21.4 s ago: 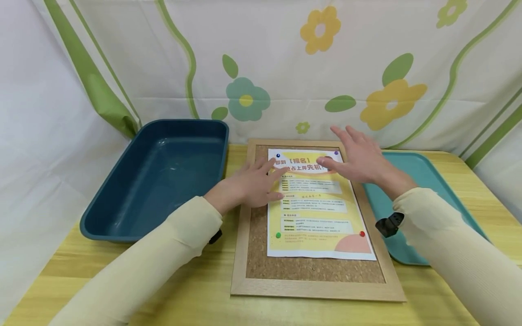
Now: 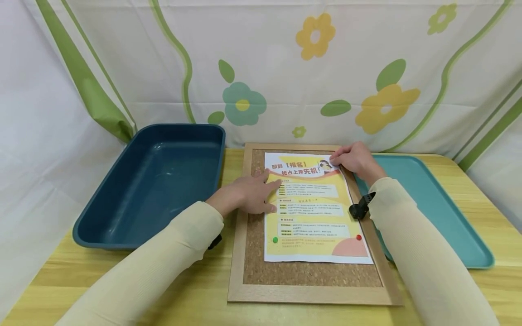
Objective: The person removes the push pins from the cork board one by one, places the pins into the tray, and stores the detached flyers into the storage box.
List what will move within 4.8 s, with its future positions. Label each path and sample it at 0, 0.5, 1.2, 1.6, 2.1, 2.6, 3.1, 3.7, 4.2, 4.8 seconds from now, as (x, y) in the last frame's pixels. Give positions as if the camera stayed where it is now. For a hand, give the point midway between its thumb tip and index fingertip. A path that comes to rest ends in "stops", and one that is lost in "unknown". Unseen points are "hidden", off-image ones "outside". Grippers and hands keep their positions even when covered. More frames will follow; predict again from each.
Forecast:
right hand: (333, 160) (336, 160) (337, 163) (340, 162) (347, 161) (359, 165) (370, 170) (372, 176) stops

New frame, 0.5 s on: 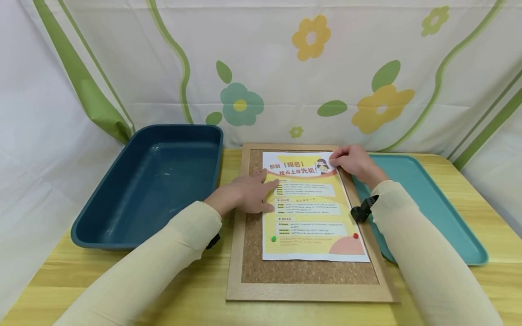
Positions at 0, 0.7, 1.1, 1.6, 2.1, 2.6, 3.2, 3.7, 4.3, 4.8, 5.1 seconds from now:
right hand: (332, 160) (334, 163) (337, 161) (344, 160) (355, 164) (366, 169) (368, 175) stops

